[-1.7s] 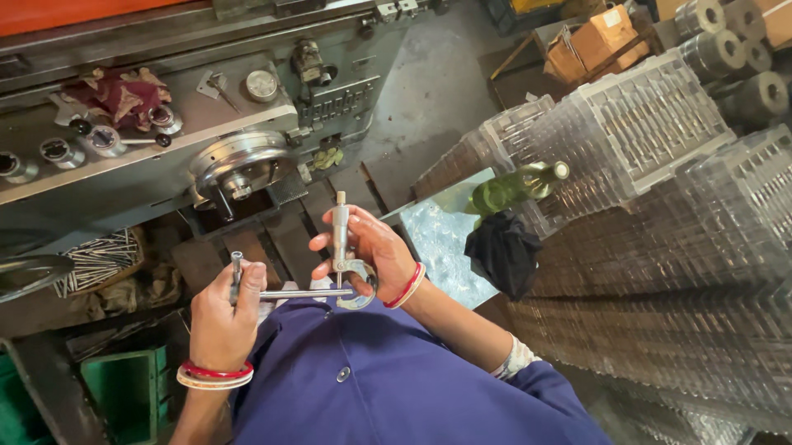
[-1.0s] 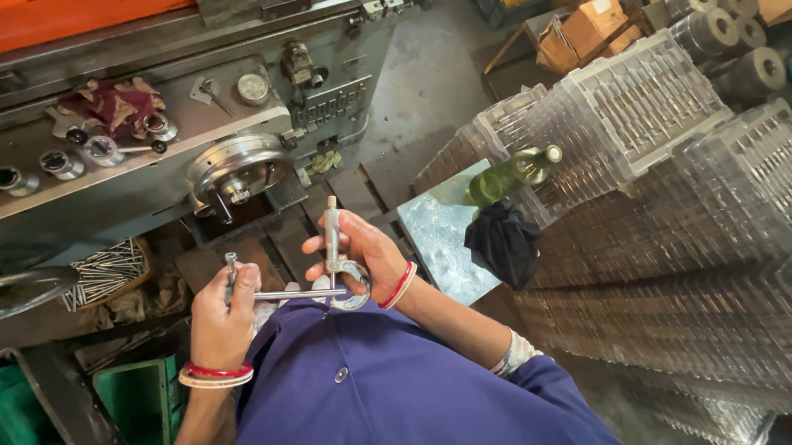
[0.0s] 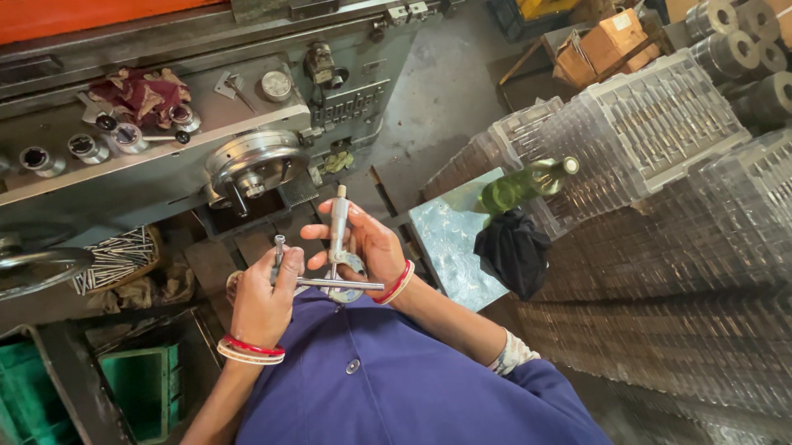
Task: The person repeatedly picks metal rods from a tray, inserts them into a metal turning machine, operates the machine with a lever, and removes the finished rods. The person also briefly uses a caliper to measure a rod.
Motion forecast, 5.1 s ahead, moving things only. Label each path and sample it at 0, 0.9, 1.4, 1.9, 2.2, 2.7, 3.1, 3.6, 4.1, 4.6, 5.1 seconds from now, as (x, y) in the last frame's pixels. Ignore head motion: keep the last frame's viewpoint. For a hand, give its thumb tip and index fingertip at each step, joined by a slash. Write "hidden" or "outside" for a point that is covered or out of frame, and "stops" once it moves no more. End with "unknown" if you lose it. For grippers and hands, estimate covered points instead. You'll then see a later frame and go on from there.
metal micrometer: (339, 250) (338, 248) (343, 247) (342, 247) (342, 247) (339, 251) (338, 254) (335, 260) (334, 260) (413, 226) (442, 238)
shiny steel rod: (337, 284) (336, 281) (345, 281) (349, 283) (349, 283) (344, 286) (355, 291) (353, 297) (353, 297) (154, 270) hidden
steel rod with stepped end: (277, 256) (277, 252) (285, 251) (291, 252) (289, 253) (289, 246) (302, 249) (300, 255) (301, 254) hidden hidden
left hand: (296, 250)/(296, 265) (296, 247)/(299, 265) (304, 246)/(307, 257) (309, 248)/(311, 255) (306, 246)/(309, 256) (290, 250)/(300, 258) (305, 256)/(305, 246) (304, 262)/(304, 252) (304, 261)/(304, 252) (48, 286)/(60, 283) unknown
right hand: (354, 209)/(326, 209) (356, 205)/(332, 209) (361, 204)/(336, 205) (362, 202)/(335, 210) (358, 206)/(336, 209) (357, 211)/(335, 213) (357, 215)/(332, 209) (357, 219)/(330, 219) (354, 218)/(332, 221) (400, 220)/(408, 211) (435, 236)/(447, 232)

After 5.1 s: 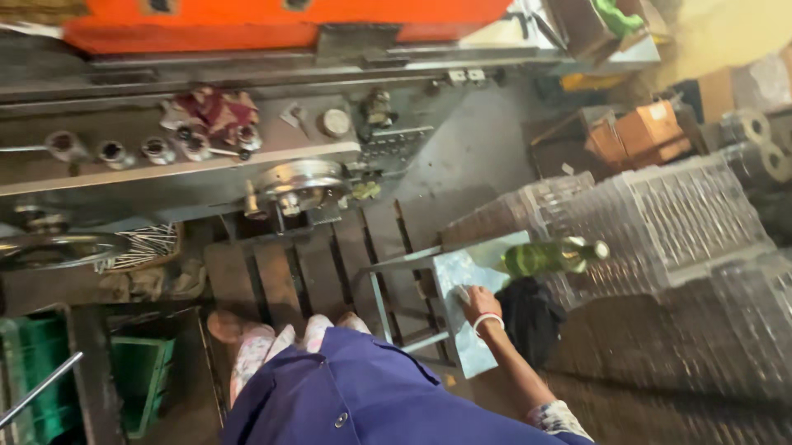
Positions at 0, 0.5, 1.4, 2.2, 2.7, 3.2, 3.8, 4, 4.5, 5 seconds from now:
right hand: (456, 293)/(467, 291) (309, 152)/(312, 146) (76, 129)/(80, 128) outside outside outside outside outside outside outside

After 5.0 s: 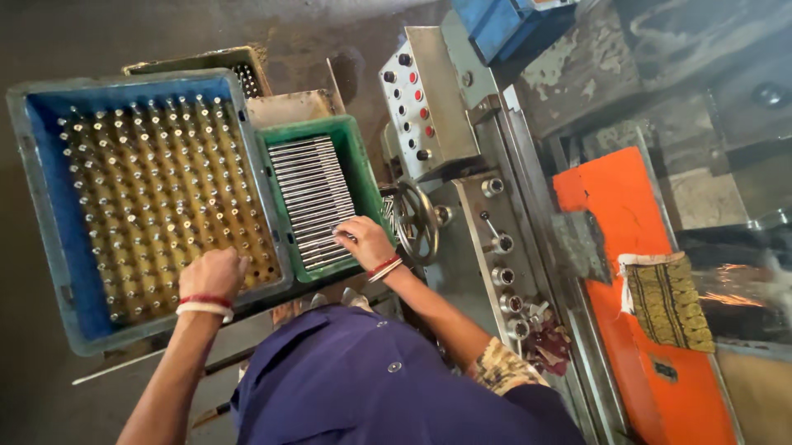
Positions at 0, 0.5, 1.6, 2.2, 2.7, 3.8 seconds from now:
shiny steel rod: (332, 240) (349, 227) (378, 246) (361, 266) (342, 276) (296, 218)
left hand: (249, 258)/(235, 266) (311, 196)/(314, 220) (381, 222)/(367, 240) (368, 241)/(356, 263) (354, 248)/(334, 270) (319, 188)/(319, 199)
right hand: (334, 239)/(336, 230) (375, 247)/(378, 252) (388, 275)/(389, 271) (369, 288)/(373, 276) (357, 300)/(356, 289) (417, 383)/(413, 409)

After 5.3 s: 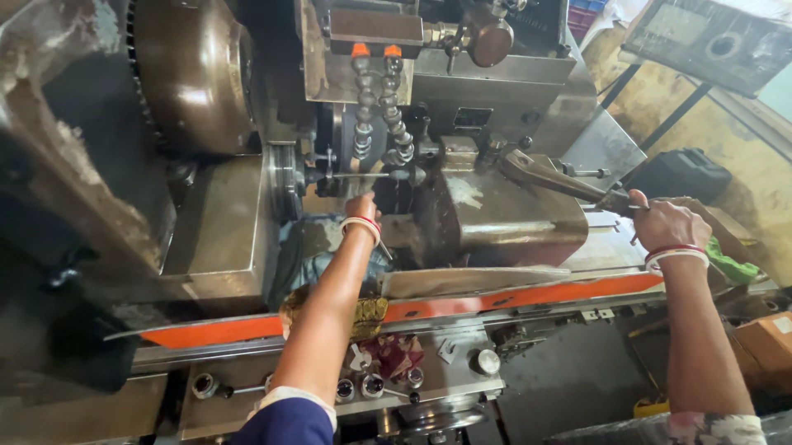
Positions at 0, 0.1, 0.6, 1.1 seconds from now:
shiny steel rod: (382, 247) (385, 236) (383, 217) (381, 213)
left hand: (374, 185)/(376, 192) (369, 170)/(373, 182) (356, 161)/(360, 171) (348, 160)/(358, 166)

